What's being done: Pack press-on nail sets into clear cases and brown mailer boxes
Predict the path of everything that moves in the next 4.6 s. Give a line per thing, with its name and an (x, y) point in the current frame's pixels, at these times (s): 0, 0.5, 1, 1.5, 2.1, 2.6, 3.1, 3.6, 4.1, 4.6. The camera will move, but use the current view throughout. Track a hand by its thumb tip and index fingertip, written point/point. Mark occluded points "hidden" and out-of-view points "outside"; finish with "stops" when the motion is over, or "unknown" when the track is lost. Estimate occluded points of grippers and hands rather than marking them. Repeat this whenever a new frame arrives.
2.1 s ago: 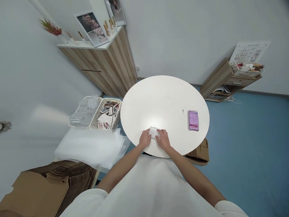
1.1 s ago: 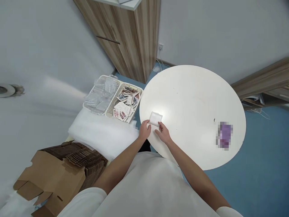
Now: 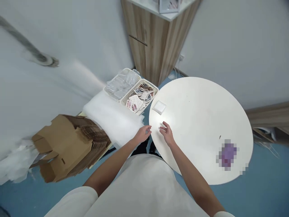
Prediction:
brown cardboard mailer box: (61, 145) (61, 145) (61, 145) (64, 147) (60, 148) (55, 148) (55, 148) (71, 139) (157, 140) (188, 146)
left hand: (151, 131)/(152, 127) (123, 152)/(124, 145) (69, 164)/(67, 158) (74, 170)/(70, 160) (70, 166)/(77, 164) (64, 172)/(70, 164) (64, 172)/(37, 173) (62, 170)/(37, 166) (136, 148)/(137, 141) (170, 144)/(170, 137)
right hand: (161, 129)/(163, 122) (138, 144)/(137, 139) (87, 154)/(77, 149) (87, 137)/(89, 136) (82, 157)/(88, 152) (65, 150)/(75, 133) (76, 144)/(74, 136) (103, 145)/(105, 135) (183, 161)/(177, 157) (204, 169)/(198, 164)

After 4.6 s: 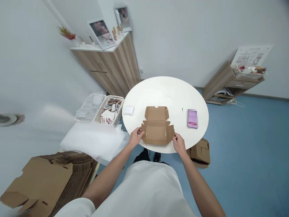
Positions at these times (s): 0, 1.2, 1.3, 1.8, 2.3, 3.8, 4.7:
brown cardboard mailer box: (157, 127) (160, 121) (160, 120) (160, 120) (157, 124) (152, 128) (150, 127)
left hand: (143, 132)/(143, 128) (149, 135)/(153, 132) (149, 135)/(154, 129) (150, 132)/(154, 120) (149, 138)/(154, 121) (143, 132)/(143, 129) (144, 140)/(144, 123)
right hand: (174, 137)/(171, 135) (173, 117)/(176, 115) (173, 115)/(175, 115) (173, 117)/(174, 113) (170, 123)/(171, 118) (155, 145)/(157, 127) (154, 144)/(157, 126)

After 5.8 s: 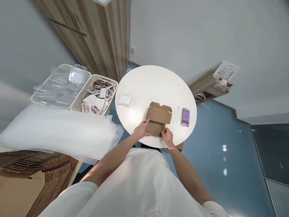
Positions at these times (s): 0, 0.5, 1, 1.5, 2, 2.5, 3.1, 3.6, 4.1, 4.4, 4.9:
white foam-wrapped nail case: (125, 100) (125, 100) (125, 100) (125, 100) (125, 100) (125, 100) (130, 109) (154, 114) (157, 118) (155, 118) (151, 120)
brown cardboard mailer box: (157, 121) (162, 119) (165, 112) stops
left hand: (150, 136)/(149, 119) (152, 130)/(148, 121) (155, 124)/(152, 117) (155, 125)/(150, 117) (146, 120)/(142, 115) (121, 104)/(116, 101) (124, 109)/(124, 107) (149, 114)/(150, 111) (159, 121)/(160, 118) (158, 123)/(158, 122) (158, 120)/(158, 116)
right hand: (164, 132)/(163, 132) (167, 130)/(168, 128) (168, 125)/(168, 123) (169, 125)/(169, 123) (169, 126)/(175, 122) (133, 107)/(135, 106) (133, 109)/(135, 108) (160, 116)/(161, 115) (167, 123)/(165, 120) (165, 124)/(163, 120) (172, 120)/(171, 115)

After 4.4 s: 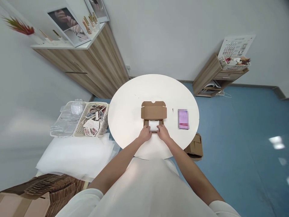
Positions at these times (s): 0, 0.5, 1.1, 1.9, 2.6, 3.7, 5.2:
brown cardboard mailer box: (154, 118) (154, 119) (152, 119) (146, 129) (147, 131) (145, 134) (144, 136)
left hand: (150, 133)/(151, 130) (148, 129)/(148, 125) (139, 111)/(145, 113) (132, 122)/(140, 123) (140, 139)/(141, 132) (136, 134)/(137, 127) (133, 136)/(136, 131)
right hand: (158, 131)/(157, 127) (162, 126)/(161, 121) (167, 114)/(162, 114) (164, 126)/(158, 124) (154, 140)/(157, 132) (156, 133)/(156, 137) (154, 140)/(156, 133)

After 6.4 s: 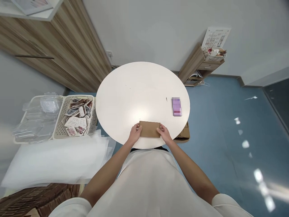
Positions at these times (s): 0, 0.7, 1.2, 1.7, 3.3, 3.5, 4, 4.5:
brown cardboard mailer box: (149, 129) (201, 134) (203, 127) hidden hidden hidden hidden hidden
card of pink press-on nails: hidden hidden hidden hidden hidden (69, 131) (79, 132) (69, 128)
left hand: (142, 126)/(141, 124) (199, 131)/(192, 125) (195, 135)/(191, 130) (154, 130)/(152, 126) (67, 153)/(68, 148) (63, 139)/(64, 136) unknown
right hand: (158, 129)/(158, 124) (210, 139)/(209, 138) (199, 138)/(199, 134) (171, 128)/(169, 125) (82, 138)/(83, 131) (74, 132)/(74, 128) (77, 129)/(72, 129) (71, 127)/(73, 124)

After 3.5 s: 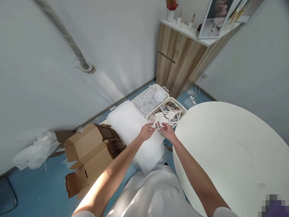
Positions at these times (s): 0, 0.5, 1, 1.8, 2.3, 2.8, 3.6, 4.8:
card of pink press-on nails: (158, 124) (156, 125) (157, 119) (186, 170) (221, 195) (227, 196) (225, 189) (184, 148)
right hand: (161, 128)/(161, 123) (157, 122)/(155, 119) (160, 121)/(161, 119) (191, 185)/(197, 171) (228, 213)/(227, 200) (241, 204)/(236, 191) (236, 200)/(231, 191) (185, 156)/(189, 147)

